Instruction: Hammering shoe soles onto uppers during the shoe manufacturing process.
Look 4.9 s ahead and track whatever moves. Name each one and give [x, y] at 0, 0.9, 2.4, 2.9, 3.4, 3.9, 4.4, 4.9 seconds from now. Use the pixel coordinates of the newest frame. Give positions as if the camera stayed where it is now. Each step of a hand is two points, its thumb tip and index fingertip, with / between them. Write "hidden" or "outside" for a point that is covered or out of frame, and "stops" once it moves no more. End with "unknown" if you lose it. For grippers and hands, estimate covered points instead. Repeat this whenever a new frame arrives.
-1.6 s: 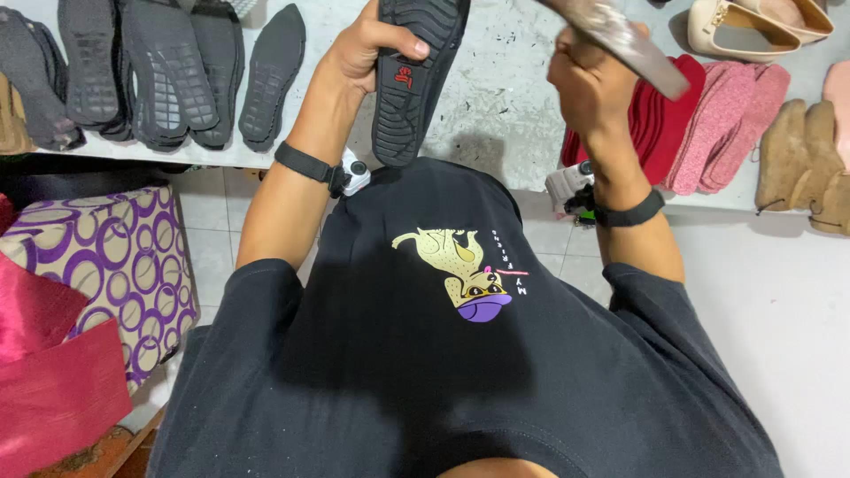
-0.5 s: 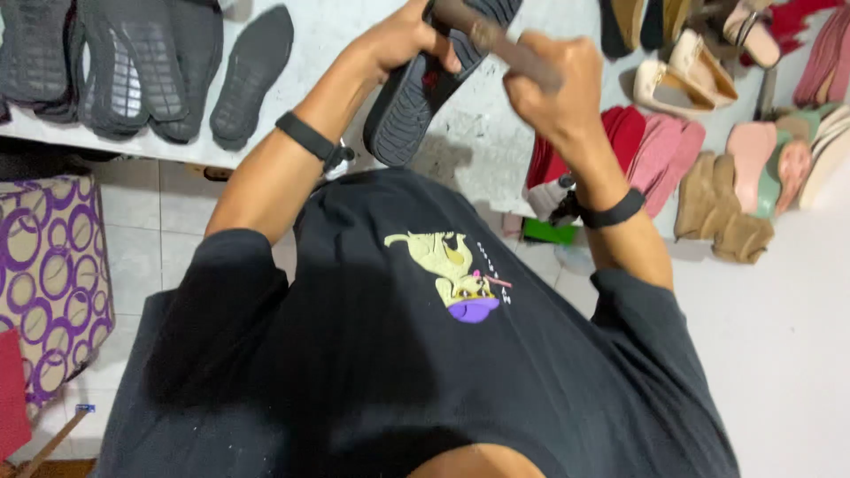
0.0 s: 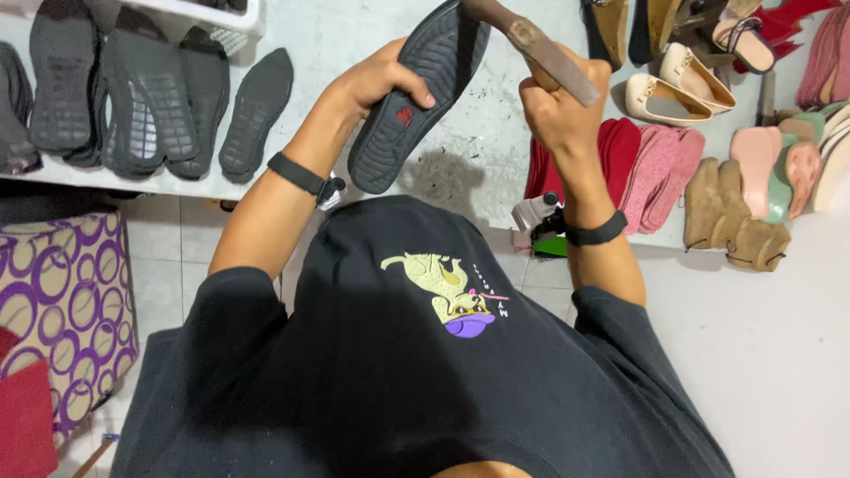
black shoe with ribbed sole and red logo: [420, 90] [429, 88] hidden [433, 98] [422, 86] [416, 84] [409, 101] [416, 108]
hammer with wooden handle: [542, 56] [545, 93] [466, 195] [474, 172] [491, 153] [501, 141] [569, 92] [505, 78]
right hand: [534, 78]/[543, 73] [542, 113]/[553, 120] [460, 191]/[480, 204] [468, 162]/[483, 178] [483, 157]/[504, 169] [496, 137]/[509, 154] [539, 107]/[548, 114] [508, 80]/[517, 91]

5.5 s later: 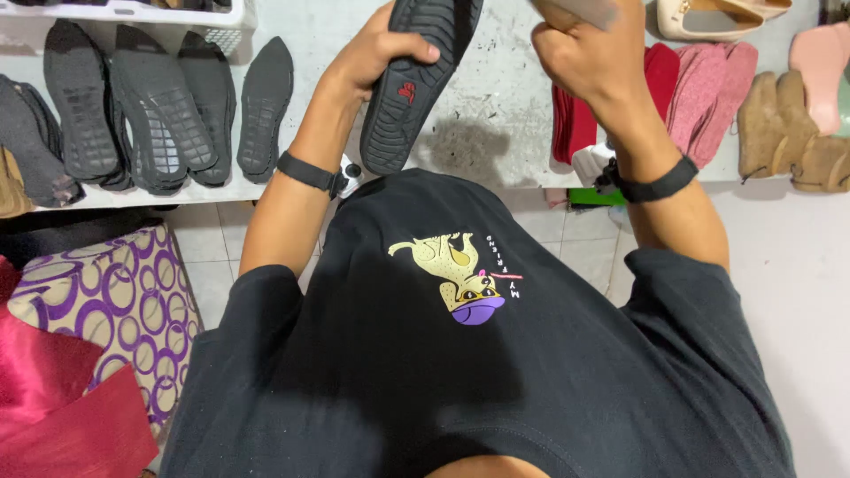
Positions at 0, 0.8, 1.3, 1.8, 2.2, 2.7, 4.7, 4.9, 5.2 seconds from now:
black shoe with ribbed sole and red logo: [417, 72] hidden hidden [426, 58] [416, 31] [435, 35] [410, 52] [388, 62] [400, 92]
hammer with wooden handle: [568, 11] [491, 128] [482, 133] [480, 105] [526, 52] outside [455, 152] [457, 140] [456, 158]
right hand: [568, 32]/[567, 31] [481, 117]/[506, 124] [491, 139]/[506, 137] [479, 103]/[493, 107] [521, 69]/[535, 75] outside [464, 158]/[467, 159] [459, 155]/[464, 152] [454, 152]/[471, 164]

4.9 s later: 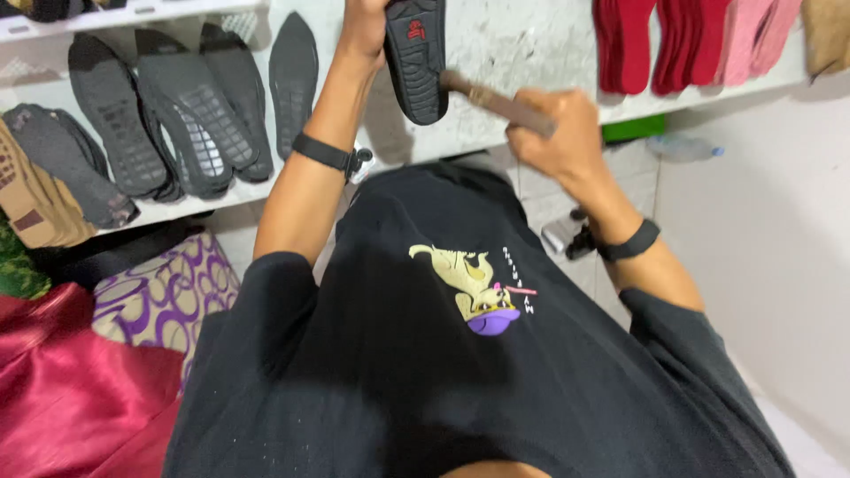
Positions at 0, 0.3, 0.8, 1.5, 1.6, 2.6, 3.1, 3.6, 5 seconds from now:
black shoe with ribbed sole and red logo: [417, 29] [439, 64] [488, 19] outside outside outside outside outside hidden
hammer with wooden handle: [511, 109] [517, 131] [627, 36] outside outside outside outside outside [647, 80]
left hand: outside [445, 20]/[442, 7] outside outside outside outside outside outside unknown
right hand: [515, 125]/[520, 120] [513, 124]/[531, 134] [612, 46]/[633, 54] outside outside outside outside outside [611, 102]/[620, 53]

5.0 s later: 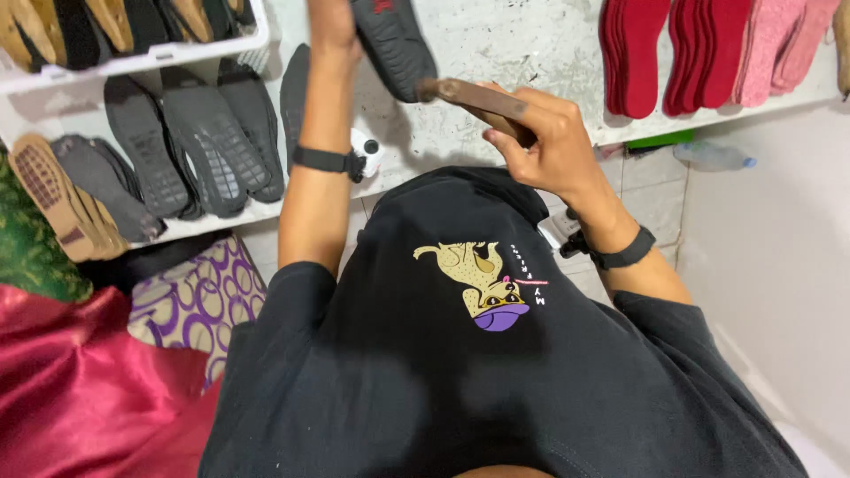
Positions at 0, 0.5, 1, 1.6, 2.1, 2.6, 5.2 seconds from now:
black shoe with ribbed sole and red logo: hidden [388, 61] [450, 70] [444, 20] [434, 13] outside outside
hammer with wooden handle: [497, 114] [523, 67] [515, 59] [593, 54] stops
right hand: [487, 131]/[482, 87] [531, 92]/[524, 50] [536, 92]/[524, 44] [480, 113]/[489, 22] [508, 89]/[492, 22] [511, 65]/[474, 33] [251, 24]/outside

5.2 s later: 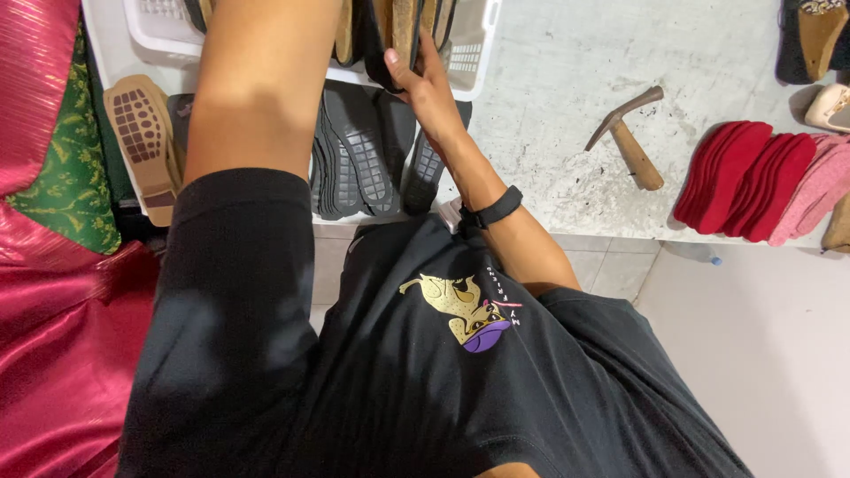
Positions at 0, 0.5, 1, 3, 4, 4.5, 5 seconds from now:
black shoe with ribbed sole and red logo: [396, 29] [380, 40] [443, 28] hidden hidden hidden hidden
black unsoled shoe upper on wooden last: [810, 35] [810, 35] hidden hidden [714, 115] [655, 164] [630, 171]
right hand: [392, 56]/[417, 22] [368, 76]/[408, 18] [475, 107]/[512, 58] unknown

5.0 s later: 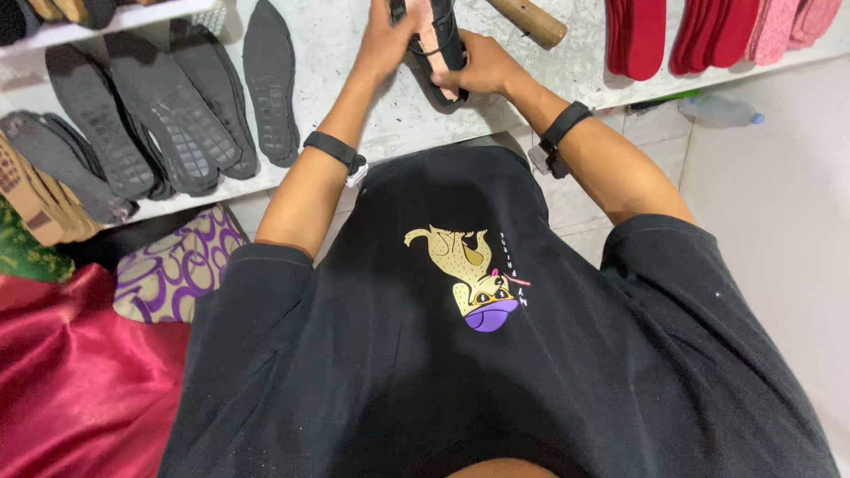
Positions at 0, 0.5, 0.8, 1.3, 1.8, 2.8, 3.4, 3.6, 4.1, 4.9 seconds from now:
hammer with wooden handle: [521, 13] [521, 13] [521, 13] [521, 13] hidden hidden outside outside outside outside
black unsoled shoe upper on wooden last: [433, 40] [421, 45] [424, 45] [429, 43] [441, 43] [459, 35] [463, 4] [463, 4] [463, 4] [385, 13]
left hand: [424, 19]/outside [402, 20]/outside [406, 22]/outside [393, 5]/outside [411, 4]/[419, 7] [433, 34]/[414, 11] [364, 80]/[346, 59] [343, 77]/[321, 52] [298, 98]/[267, 60] [279, 110]/[237, 74]
right hand: [439, 80]/[448, 44] [447, 53]/[444, 57] unknown

